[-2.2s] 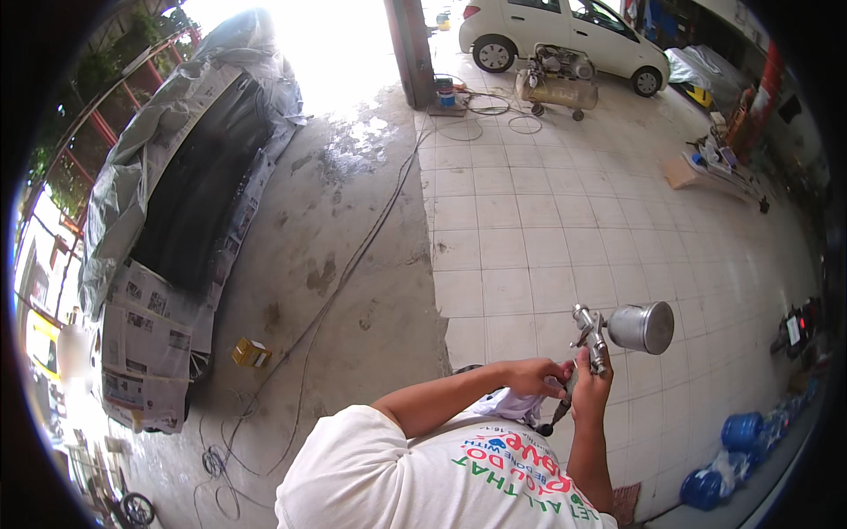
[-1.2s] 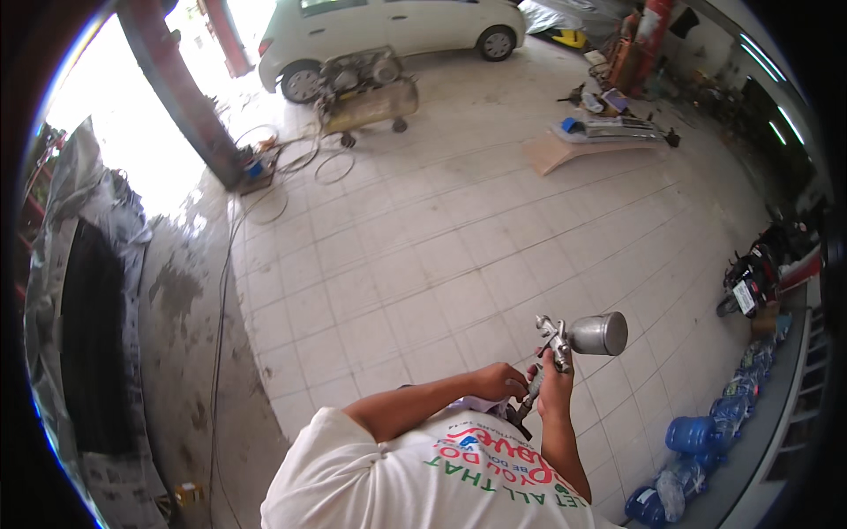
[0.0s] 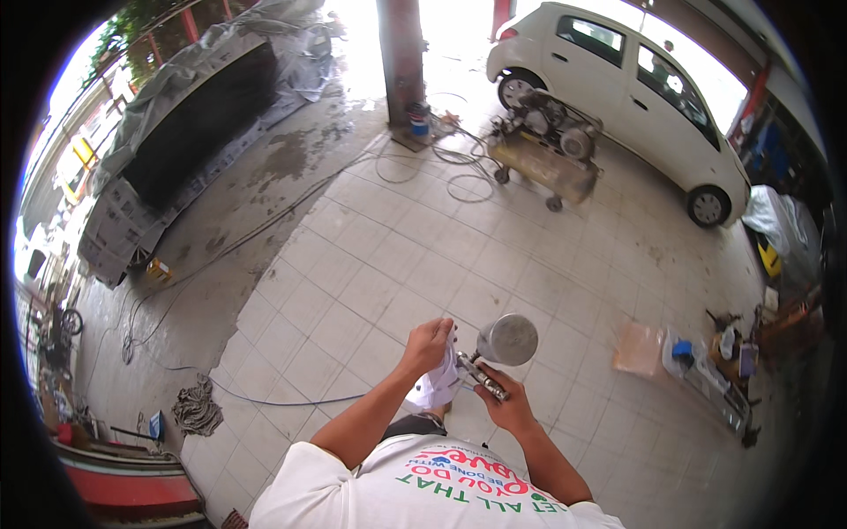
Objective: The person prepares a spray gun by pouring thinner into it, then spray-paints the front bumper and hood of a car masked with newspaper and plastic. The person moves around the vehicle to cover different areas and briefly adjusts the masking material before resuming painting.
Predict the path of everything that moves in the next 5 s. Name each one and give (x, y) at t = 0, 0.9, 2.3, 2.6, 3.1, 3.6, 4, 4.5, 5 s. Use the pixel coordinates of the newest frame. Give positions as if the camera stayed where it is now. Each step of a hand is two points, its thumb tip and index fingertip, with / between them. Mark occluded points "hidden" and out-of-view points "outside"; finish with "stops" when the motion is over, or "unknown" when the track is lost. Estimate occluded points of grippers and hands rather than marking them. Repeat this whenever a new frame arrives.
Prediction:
metal spray gun with cup: (492, 357) (423, 123) outside outside (366, 10) (380, 19) (367, 20) (376, 20) (391, 12)
white wiping cloth: (435, 380) (405, 156) (326, 113) (315, 111) (358, 44) (340, 58) (347, 68) (345, 59) (368, 43)
blue air hose: (285, 402) (319, 163) (346, 36) (351, 47) (357, 35) (347, 48) (344, 48) (358, 40) (375, 29)
left hand: (451, 323)/(451, 328) (402, 132)/(401, 137) (324, 106)/(319, 112) (313, 107)/(311, 112) (359, 37)/(361, 39) (349, 50)/(347, 51) (343, 68)/(342, 71) (347, 58)/(346, 61) (368, 42)/(369, 44)
right hand: (475, 387)/(479, 362) (424, 134)/(421, 132) outside (341, 3)/(342, 5) (363, 13)/(365, 14) (377, 21)/(379, 23) (366, 21)/(367, 22) (373, 21)/(374, 21) (389, 14)/(390, 14)

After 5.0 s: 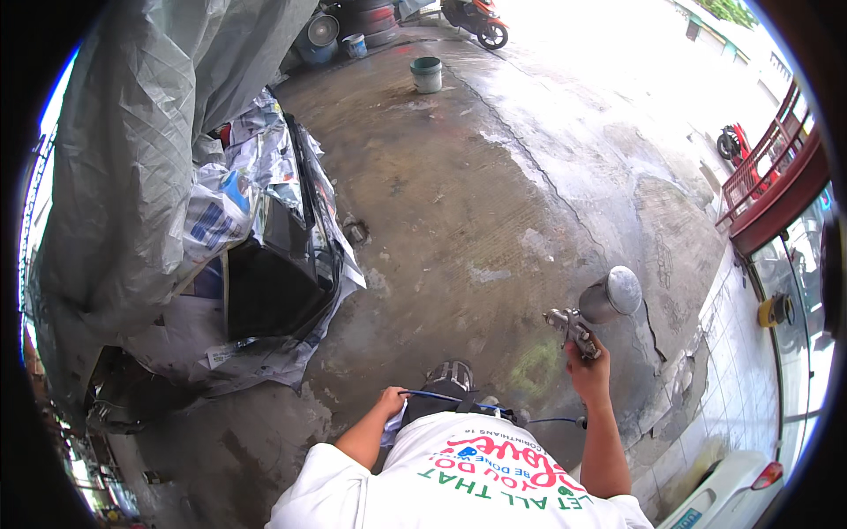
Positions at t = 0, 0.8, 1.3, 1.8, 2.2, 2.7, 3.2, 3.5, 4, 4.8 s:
metal spray gun with cup: (588, 315) (632, 131) (602, 66) (525, 55) (455, 60) (416, 65) (389, 55) (385, 61) (367, 61) (373, 61)
white wiping cloth: (393, 423) (566, 201) (576, 127) (486, 146) (453, 81) (405, 78) (376, 63) (372, 70) (353, 71) (359, 72)
blue air hose: (439, 395) (561, 184) (607, 141) (505, 107) (480, 83) (414, 71) (370, 68) (360, 78) (364, 73) (370, 66)
left hand: (408, 392)/(409, 394) (564, 177)/(565, 183) (565, 108)/(562, 111) (465, 128)/(465, 134) (426, 74)/(433, 78) (383, 73)/(395, 74) (310, 104)/(314, 109) (267, 96)/(268, 103) (253, 98)/(255, 101) (252, 94)/(251, 98)
right hand: (567, 344)/(572, 329) (629, 141)/(631, 144) (600, 73)/(601, 77) (526, 64)/(524, 66) (453, 76)/(453, 72) (414, 75)/(412, 72) (388, 61)/(386, 58) (382, 66)/(382, 63) (362, 65)/(364, 65) (368, 66)/(370, 66)

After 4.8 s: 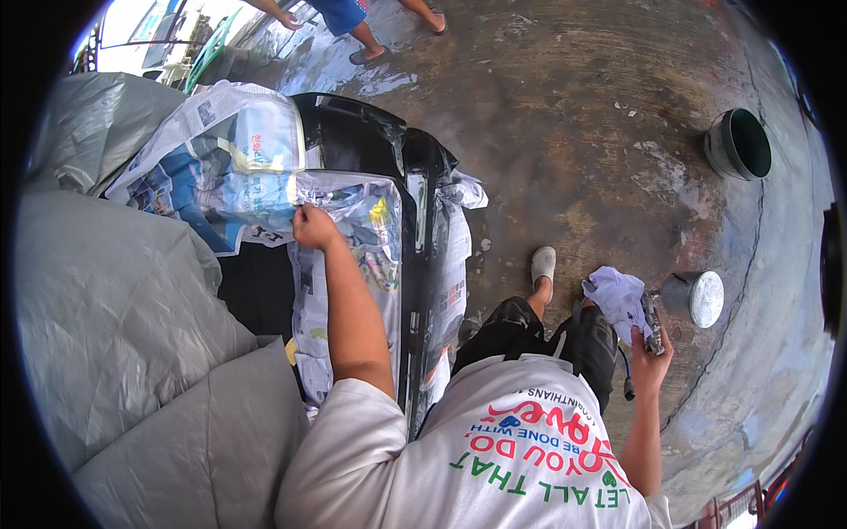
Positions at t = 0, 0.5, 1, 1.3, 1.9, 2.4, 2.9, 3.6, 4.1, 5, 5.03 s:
metal spray gun with cup: (667, 305) (675, 307) (671, 311) (670, 319) (656, 315) (660, 318) (666, 319) (658, 321) (655, 319) (651, 325) (651, 325)
white wiping cloth: (617, 299) (625, 298) (621, 305) (621, 309) (607, 311) (610, 306) (616, 310) (610, 314) stops
blue air hose: (625, 366) (626, 365) (625, 370) (623, 371) (616, 373) (615, 368) (616, 368) (611, 370) stops
taped newspaper masking sheet: (364, 271) (330, 283) (325, 274) (321, 275) (356, 301) (325, 282) (324, 283) (324, 279) (327, 283) (329, 275) (330, 276)
left hand: (300, 205)/(305, 207) (314, 195)/(300, 206) (327, 181)/(301, 189) (331, 189)/(309, 185) (317, 259)/(311, 257) (330, 180)/(331, 179) (327, 174)/(326, 175) (325, 175)/(320, 174) (327, 176)/(324, 176) stops
right hand: (637, 331)/(648, 312) (644, 328)/(654, 314) (641, 335)/(646, 328) (641, 339)/(647, 334) (627, 338)/(633, 332) (627, 342)/(641, 322) (634, 344)/(644, 330) (626, 345)/(636, 331) (623, 343)/(633, 330) stops

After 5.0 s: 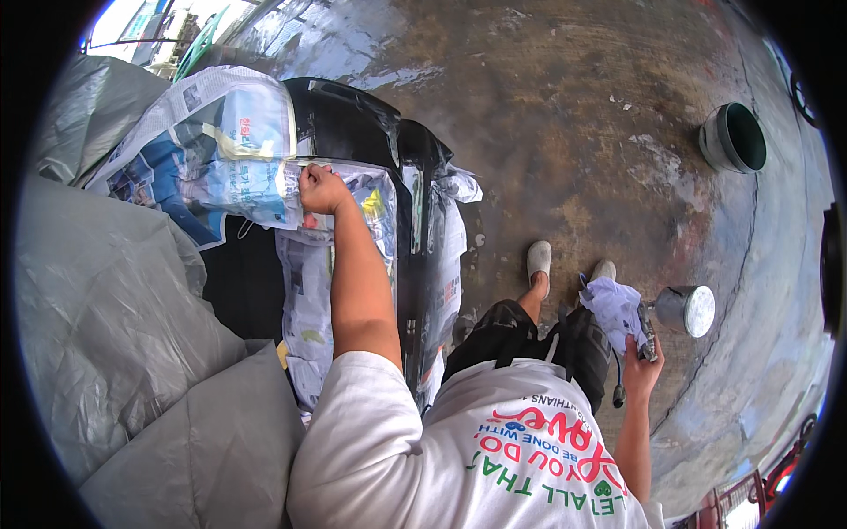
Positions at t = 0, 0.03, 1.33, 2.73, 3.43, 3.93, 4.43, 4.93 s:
metal spray gun with cup: (659, 315) (659, 315) (652, 316) (646, 319) (667, 321) (654, 379) (630, 379) (639, 376)
white wiping cloth: (613, 308) (613, 309) (605, 311) (602, 314) (625, 321) (615, 353) (592, 366) (599, 369)
blue air hose: (618, 366) (618, 367) (612, 373) (607, 391) (616, 364) (562, 310) (570, 301) (572, 306)
taped newspaper masking sheet: (318, 278) (318, 278) (363, 290) (332, 293) (348, 322) (331, 306) (382, 316) (362, 329)
left hand: (310, 165)/(315, 163) (310, 165)/(315, 163) (323, 192)/(322, 195) (371, 237)/(368, 227) (288, 323)/(284, 323) (280, 300)/(274, 296) (385, 261)/(386, 251) (360, 310)/(364, 309)
right hand: (632, 337)/(639, 327) (632, 337)/(639, 327) (622, 338)/(626, 334) (619, 339)/(622, 338) (641, 346)/(646, 338) (621, 388)/(632, 381) (601, 397)/(614, 385) (611, 396)/(622, 382)

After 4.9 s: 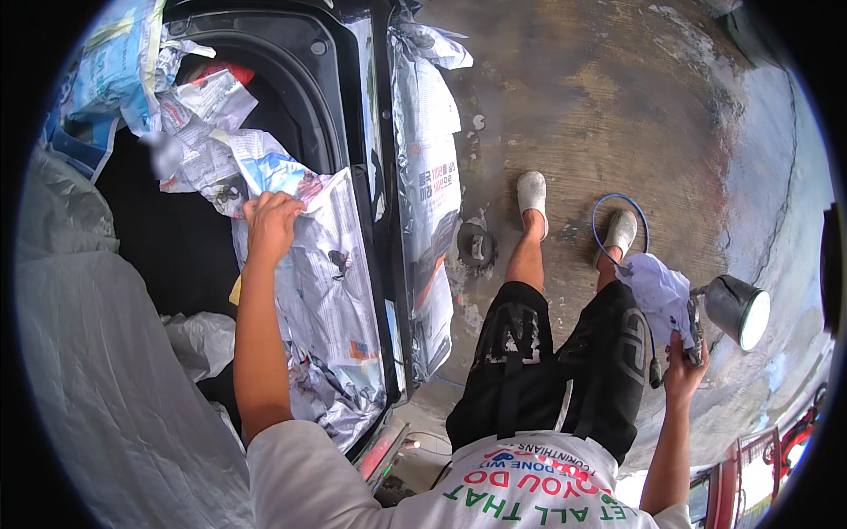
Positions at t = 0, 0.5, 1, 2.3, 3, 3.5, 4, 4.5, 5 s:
metal spray gun with cup: (712, 312) (703, 331) (661, 373) (629, 410) (627, 408) (594, 428) (588, 439) (598, 442) (605, 434)
white wiping cloth: (658, 295) (657, 302) (616, 349) (593, 387) (592, 387) (563, 402) (558, 411) (568, 420) (573, 413)
blue air hose: (617, 197) (606, 200) (597, 243) (589, 288) (580, 286) (579, 287) (568, 309) (566, 317) (559, 324)
taped newspaper masking sheet: (302, 238) (277, 251) (306, 255) (296, 282) (271, 297) (285, 302) (287, 330) (289, 338) (277, 320)
left hand: (296, 211)/(302, 208) (234, 263)/(236, 253) (285, 241)/(286, 223) (348, 284)/(347, 281) (285, 319)/(280, 318) (278, 266)/(247, 250) (341, 293)/(320, 276) (345, 364)/(342, 362) (274, 377)/(274, 369)
right hand: (674, 338)/(688, 319) (666, 347)/(678, 335) (624, 390)/(642, 372) (598, 420)/(614, 408) (596, 419)/(611, 408) (565, 434)/(582, 425) (558, 443)/(574, 435) (571, 448)/(585, 438) (579, 440)/(593, 429)

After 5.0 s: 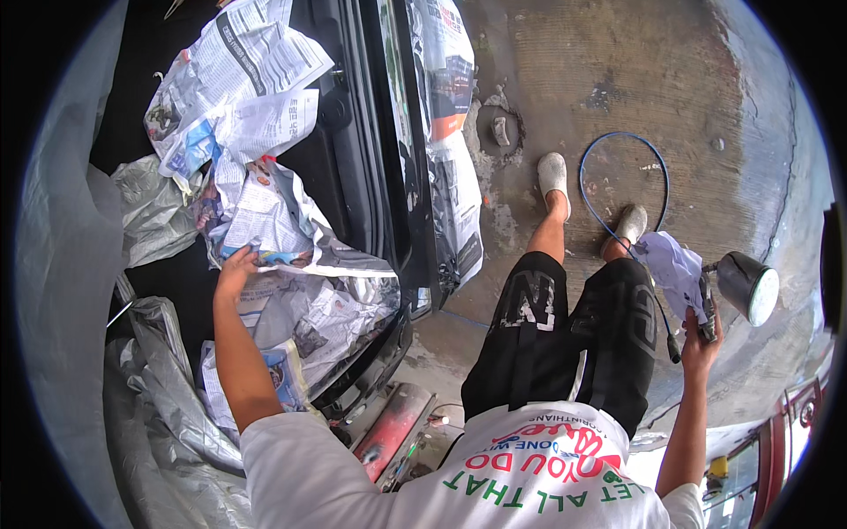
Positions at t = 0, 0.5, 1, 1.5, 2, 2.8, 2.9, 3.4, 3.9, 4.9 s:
metal spray gun with cup: (721, 291) (717, 300) (722, 307) (722, 306) (721, 301) (721, 273) (727, 280) (721, 275) (725, 282) (716, 246)
white wiping cloth: (671, 270) (670, 284) (674, 281) (672, 286) (669, 283) (665, 266) (671, 270) (666, 264) (673, 271) (657, 261)
blue air hose: (622, 134) (615, 136) (617, 139) (618, 143) (607, 144) (578, 152) (592, 152) (600, 153) (598, 152) (617, 176)
taped newspaper masking sheet: (258, 198) (235, 192) (257, 187) (264, 213) (258, 220) (250, 256) (260, 241) (244, 253) (253, 252) (246, 240)
left hand: (245, 270)/(247, 260) (294, 158)/(285, 129) (342, 181)/(327, 179) (362, 301)/(368, 303) (292, 301)/(297, 299) (216, 286)/(219, 274) (227, 274)/(225, 259) (276, 360)/(266, 356) (252, 345)/(252, 346) (643, 268)/(635, 244)
right hand: (689, 311)/(702, 290) (690, 326)/(701, 305) (688, 323)/(702, 309) (689, 325)/(703, 305) (689, 323)/(701, 302) (692, 304)/(704, 282) (694, 305)/(706, 283) (691, 301)/(701, 277) (698, 306)/(707, 286) (680, 283)/(695, 253)

